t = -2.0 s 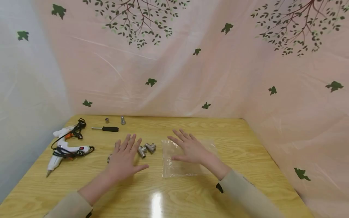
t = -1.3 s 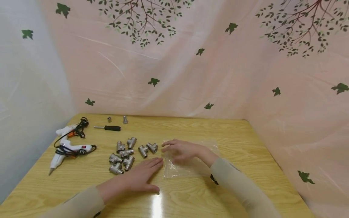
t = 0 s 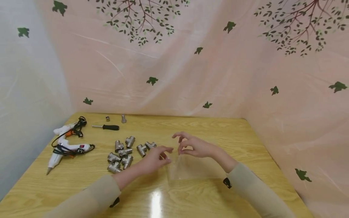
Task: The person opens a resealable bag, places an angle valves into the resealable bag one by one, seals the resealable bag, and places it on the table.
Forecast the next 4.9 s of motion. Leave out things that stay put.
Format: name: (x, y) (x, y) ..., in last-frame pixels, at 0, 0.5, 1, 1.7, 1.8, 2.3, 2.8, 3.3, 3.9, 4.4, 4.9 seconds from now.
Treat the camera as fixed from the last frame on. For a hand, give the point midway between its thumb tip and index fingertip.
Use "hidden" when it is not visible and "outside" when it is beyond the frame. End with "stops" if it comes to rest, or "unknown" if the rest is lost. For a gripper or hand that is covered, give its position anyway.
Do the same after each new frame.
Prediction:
clear resealable plastic bag: (191, 162) (189, 158) (185, 156) (189, 157) (189, 157) (189, 157) (188, 157) stops
metal angle valve: (142, 150) (142, 150) (142, 150) (142, 150) (142, 150) (142, 151) (145, 149) (163, 149) (173, 158) (183, 161) (185, 162)
left hand: (173, 155) (171, 152) (169, 150) (155, 145) (151, 145) (142, 149) (142, 148) (161, 149) (174, 159) (169, 151) (154, 143)
right hand: (181, 154) (186, 155) (187, 151) (183, 146) (182, 146) (181, 145) (181, 143) (178, 142) (174, 142) (178, 141) (180, 142)

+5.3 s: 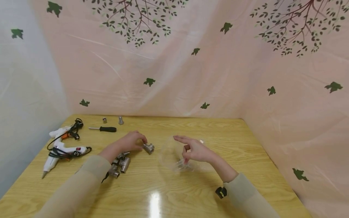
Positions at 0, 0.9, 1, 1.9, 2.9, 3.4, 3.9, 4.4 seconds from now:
metal angle valve: (148, 148) (148, 144) (149, 142) (170, 160) (173, 164) stops
left hand: (145, 146) (146, 142) (146, 141) (169, 160) (151, 151) (122, 160) (111, 168) (111, 172)

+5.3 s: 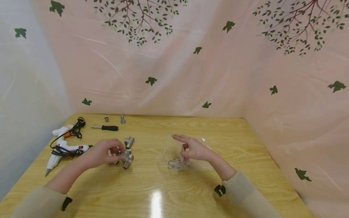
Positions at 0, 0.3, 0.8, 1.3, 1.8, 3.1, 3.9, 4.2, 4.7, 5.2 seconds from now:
metal angle valve: (126, 157) (140, 150) (165, 150) (174, 156) (175, 157) stops
metal angle valve: (112, 159) (112, 159) (112, 159) (112, 159) (112, 159) (112, 159) (113, 161) (118, 156) (139, 147) (162, 149)
left hand: (124, 156) (138, 150) (162, 150) (169, 152) (159, 149) (111, 158) (113, 159) (117, 155) (137, 148) (161, 150)

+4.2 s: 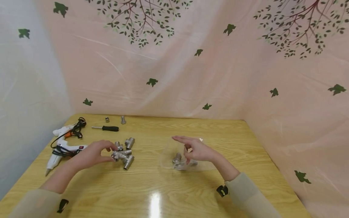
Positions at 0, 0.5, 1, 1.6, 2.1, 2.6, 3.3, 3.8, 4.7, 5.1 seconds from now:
metal angle valve: (119, 156) (140, 147) (163, 149) (172, 160) (173, 162) (173, 163) (173, 163) (173, 163) (173, 162) hidden
metal angle valve: (128, 162) (128, 162) (128, 162) (128, 162) (128, 162) (128, 162) (128, 162) (127, 161) (156, 150) (170, 156)
left hand: (117, 156) (138, 149) (161, 151) (170, 159) (169, 155) (149, 145) (131, 161) (131, 162) (159, 150) (172, 155)

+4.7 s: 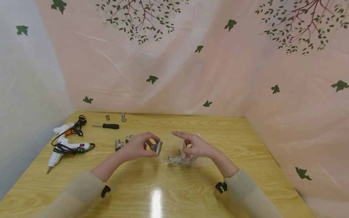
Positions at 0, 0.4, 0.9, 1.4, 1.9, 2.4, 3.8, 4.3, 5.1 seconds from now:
metal angle valve: (157, 148) (170, 153) (176, 156) (177, 157) hidden hidden hidden hidden hidden
metal angle valve: (119, 144) (119, 144) (119, 144) (119, 144) (119, 144) (119, 144) (119, 145) (123, 139) (150, 138)
left hand: (159, 148) (172, 153) (176, 152) (171, 150) (146, 142) (125, 139) (117, 143) (122, 137) (148, 136)

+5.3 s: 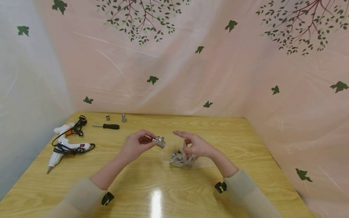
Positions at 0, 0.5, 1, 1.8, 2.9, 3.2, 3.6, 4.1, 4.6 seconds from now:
metal angle valve: (159, 142) (173, 149) (178, 157) hidden hidden hidden hidden hidden hidden
metal angle valve: (126, 153) (126, 153) (126, 153) hidden (128, 153) (128, 154) (129, 154) (136, 150) (157, 146)
left hand: (156, 141) (170, 150) (176, 156) (158, 145) (126, 154) (127, 155) (127, 154) (135, 149) (154, 145)

